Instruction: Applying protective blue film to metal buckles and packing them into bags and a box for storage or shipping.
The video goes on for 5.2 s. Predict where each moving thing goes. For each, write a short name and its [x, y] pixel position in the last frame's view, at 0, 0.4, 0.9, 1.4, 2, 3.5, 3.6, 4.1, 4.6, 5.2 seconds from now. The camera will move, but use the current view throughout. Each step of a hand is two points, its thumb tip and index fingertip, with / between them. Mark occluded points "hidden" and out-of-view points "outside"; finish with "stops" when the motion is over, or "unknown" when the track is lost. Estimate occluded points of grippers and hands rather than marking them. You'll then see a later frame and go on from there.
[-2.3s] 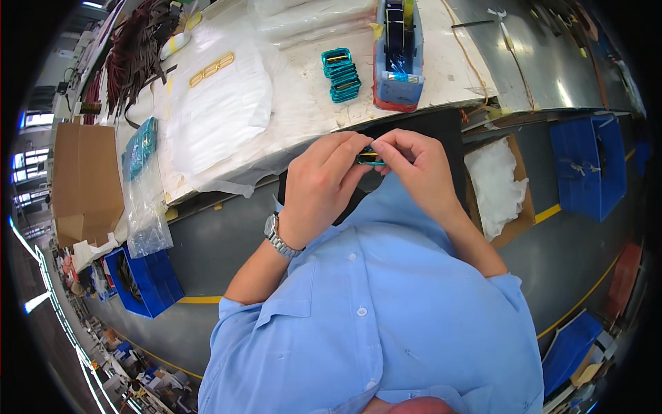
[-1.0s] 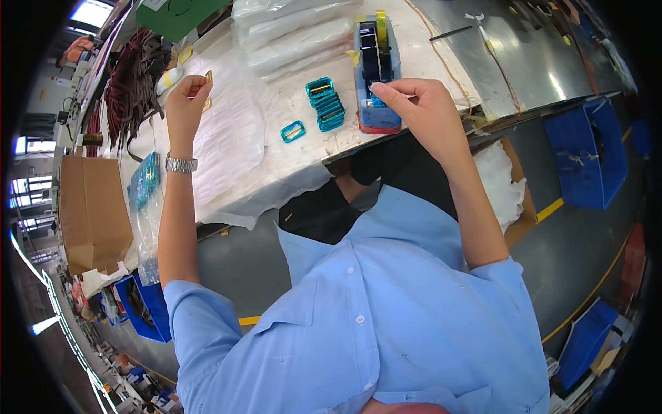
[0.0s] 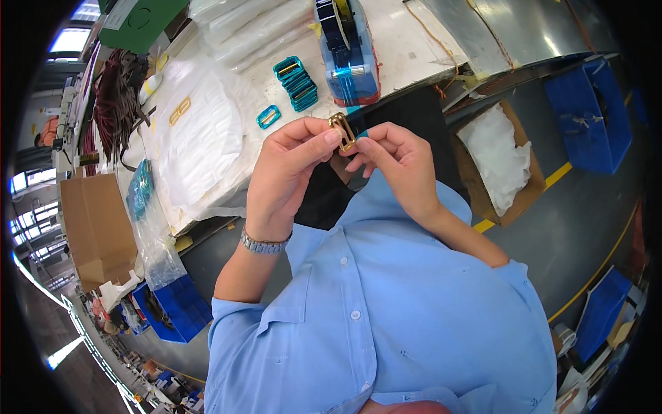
gold metal buckle: [342, 134] [352, 129] [357, 124] [359, 121] [356, 123] [352, 104] [351, 102] [345, 109] stops
blue protective film tape: [353, 110] [351, 111] [352, 107] [351, 101] [348, 98] [348, 82] [346, 81] [345, 84] [345, 89] [341, 83]
left hand: [330, 134]/[336, 131] [341, 128]/[343, 132] [346, 125]/[349, 128] [343, 120]/[347, 119] [347, 122]/[353, 127] [346, 112]/[352, 122] [346, 124]/[351, 128] [342, 128]/[337, 119] [348, 126]/[350, 123] [339, 99]/[336, 115]
right hand: [363, 141]/[359, 145] [363, 144]/[355, 143] [357, 143]/[354, 142] [358, 139]/[357, 137] [356, 144]/[354, 143] [348, 124]/[349, 91] [347, 122]/[348, 93] [343, 128]/[344, 106] [355, 127]/[348, 129] [348, 132]/[345, 94]

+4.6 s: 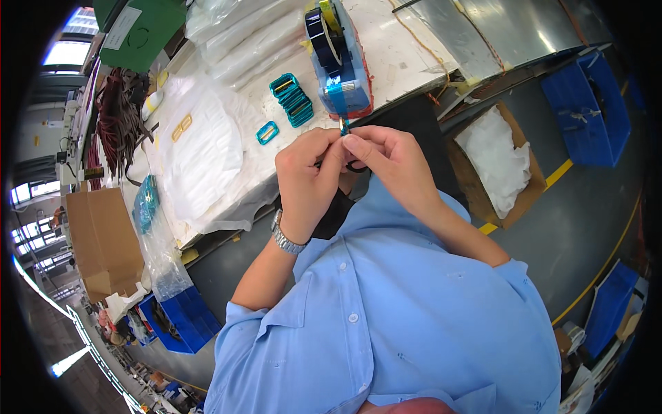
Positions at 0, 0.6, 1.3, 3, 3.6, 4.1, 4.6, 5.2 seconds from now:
gold metal buckle: [344, 126] [339, 127] [334, 111] [269, 130] [268, 131] stops
gold metal buckle: [186, 122] [186, 122] [186, 122] [186, 122] [186, 122] [186, 122] [186, 122] [172, 123]
blue protective film tape: [338, 103] [334, 98] [329, 94] [346, 78] [343, 74] [354, 120] [359, 115] [349, 121]
left hand: [342, 140]/[344, 137] [332, 115]/[330, 131] [320, 129]/[321, 110] [274, 140]/[262, 125] [279, 125]/[271, 111] [286, 125]/[287, 117] [170, 130]/[170, 129] [173, 121]/[172, 123]
right hand: [348, 141]/[342, 143] [341, 147]/[337, 109] [332, 126]/[331, 109] [344, 177]/[335, 168] [340, 71]/[346, 80] [359, 137]/[358, 142] [368, 138]/[363, 142] [362, 143]/[357, 141]

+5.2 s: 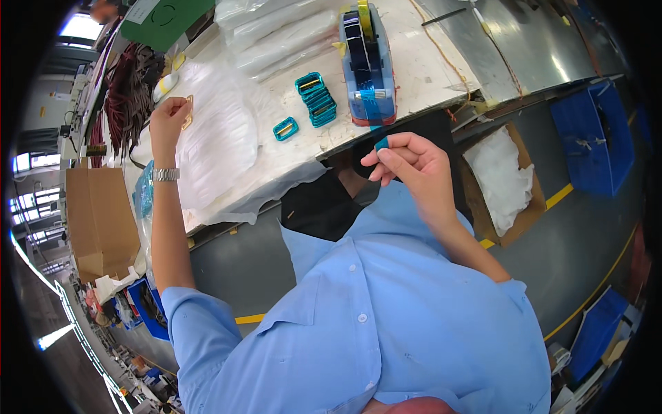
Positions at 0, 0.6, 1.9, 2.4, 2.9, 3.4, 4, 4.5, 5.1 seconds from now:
gold metal buckle: [189, 102] [363, 143] [375, 137] [377, 139] [380, 138] [375, 134] [373, 126] [377, 118] [384, 143]
blue protective film tape: [376, 126] [375, 131] [370, 111] [373, 111] [374, 110] [370, 105] [371, 100] [374, 99] [380, 113]
left hand: [190, 101]/[188, 102] [352, 134]/[356, 137] [370, 132]/[370, 136] [370, 139]/[375, 134] [374, 133]/[379, 136] [369, 126]/[373, 140] [370, 120]/[366, 126] [367, 132]/[368, 139] [378, 162]/[379, 153]
right hand: [387, 149]/[381, 147] [381, 155]/[369, 146] [375, 153]/[366, 140] [379, 153]/[368, 143] [383, 152]/[372, 147] [379, 154]/[371, 127] [369, 144]/[371, 113] [371, 140]/[369, 110] [383, 161]/[378, 136]

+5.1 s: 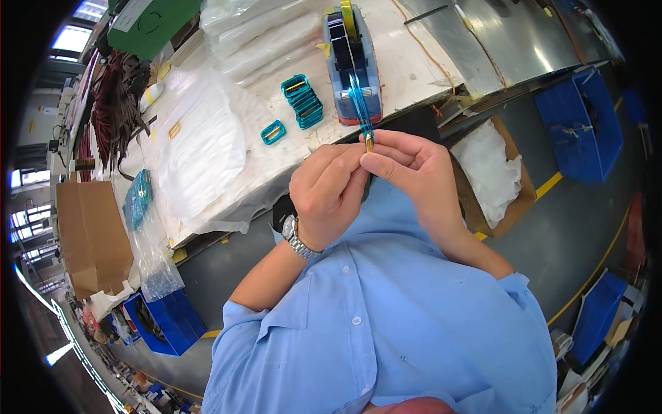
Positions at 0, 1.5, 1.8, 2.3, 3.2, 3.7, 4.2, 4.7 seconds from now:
gold metal buckle: [368, 142] [354, 123] [354, 119] [322, 124] [269, 133] stops
blue protective film tape: [362, 112] [351, 100] [351, 98] [353, 88] [353, 88] [353, 88] [353, 81] [359, 137]
left hand: [363, 161]/[364, 152] [347, 111]/[342, 124] [332, 119]/[338, 125] [358, 155]/[364, 130] [285, 155]/[274, 137] [274, 143]/[264, 124] [257, 133]/[254, 123] [175, 133]/[175, 130]
right hand: [368, 159]/[361, 135] [351, 142]/[354, 110] [352, 134]/[352, 111] [360, 144]/[359, 141] [333, 154]/[323, 148] [405, 86]/[392, 79] [362, 72]/[362, 74] [366, 169]/[364, 176]

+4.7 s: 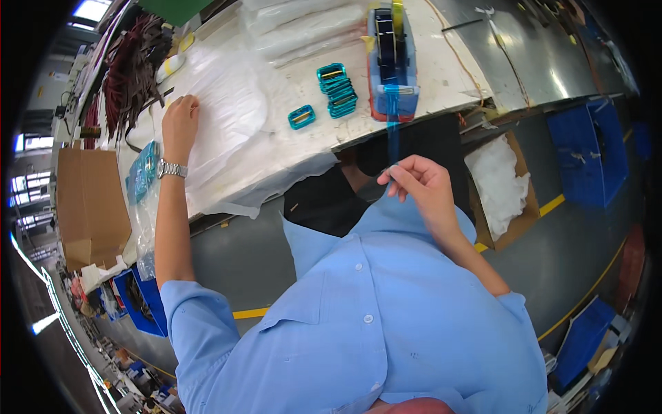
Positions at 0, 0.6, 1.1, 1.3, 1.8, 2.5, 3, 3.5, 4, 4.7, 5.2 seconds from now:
gold metal buckle: hidden hidden [317, 139] [380, 173] [388, 169] [390, 171] [393, 167] [393, 169] [393, 165] [389, 151] [393, 147]
blue protective film tape: [393, 135] [394, 142] [396, 143] [395, 139] [396, 134] [394, 133] [396, 132] [397, 134] [395, 131] [394, 117] [397, 116]
left hand: [196, 104]/[195, 101] [187, 104]/[187, 102] [292, 131]/[304, 132] [370, 163]/[374, 165] [385, 162]/[383, 165] [389, 164]/[385, 167] [391, 165]/[389, 168] [389, 163]/[392, 164] [387, 156]/[388, 164] [386, 148]/[384, 154] [391, 140]/[397, 146]
right hand: [395, 167]/[391, 174] [394, 181]/[393, 186] [398, 184]/[395, 182] [397, 183]/[390, 179] [398, 188]/[390, 180] [396, 189]/[387, 174] [394, 182]/[388, 173] [398, 184]/[387, 176] [400, 187]/[389, 162] [393, 165]/[402, 118] [391, 163]/[389, 124]

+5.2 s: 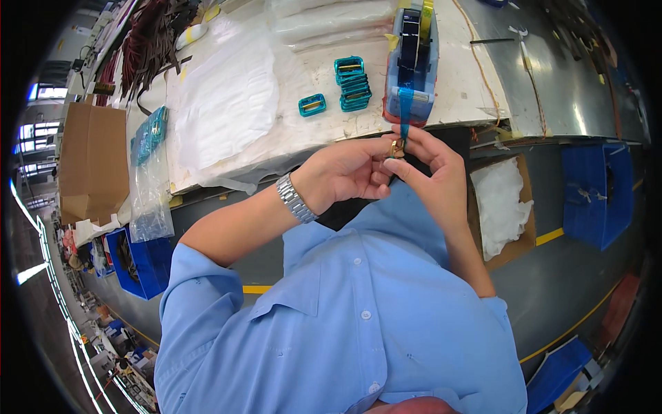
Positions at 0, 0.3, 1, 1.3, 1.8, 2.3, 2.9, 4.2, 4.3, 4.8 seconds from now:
gold metal buckle: [396, 149] [402, 142] [397, 134] [394, 126] [390, 123] [379, 178] [361, 176] [316, 103] [317, 102] [312, 99]
blue protective film tape: [404, 118] [406, 113] [404, 105] [405, 100] [407, 88] stops
left hand: [396, 142]/[401, 148] [389, 156]/[392, 160] [398, 130]/[392, 140] [397, 117]/[381, 133] [389, 112]/[388, 122] [373, 174]/[372, 180] [349, 181]/[349, 182] [318, 113]/[314, 93] stops
right hand: [391, 165]/[396, 125] [397, 155]/[396, 126] [408, 136]/[392, 128] [394, 146]/[396, 110] [390, 138]/[388, 122] [375, 197]/[382, 160] [364, 190]/[362, 163] [356, 166]/[346, 149] [354, 166]/[343, 150] [335, 126]/[318, 123]

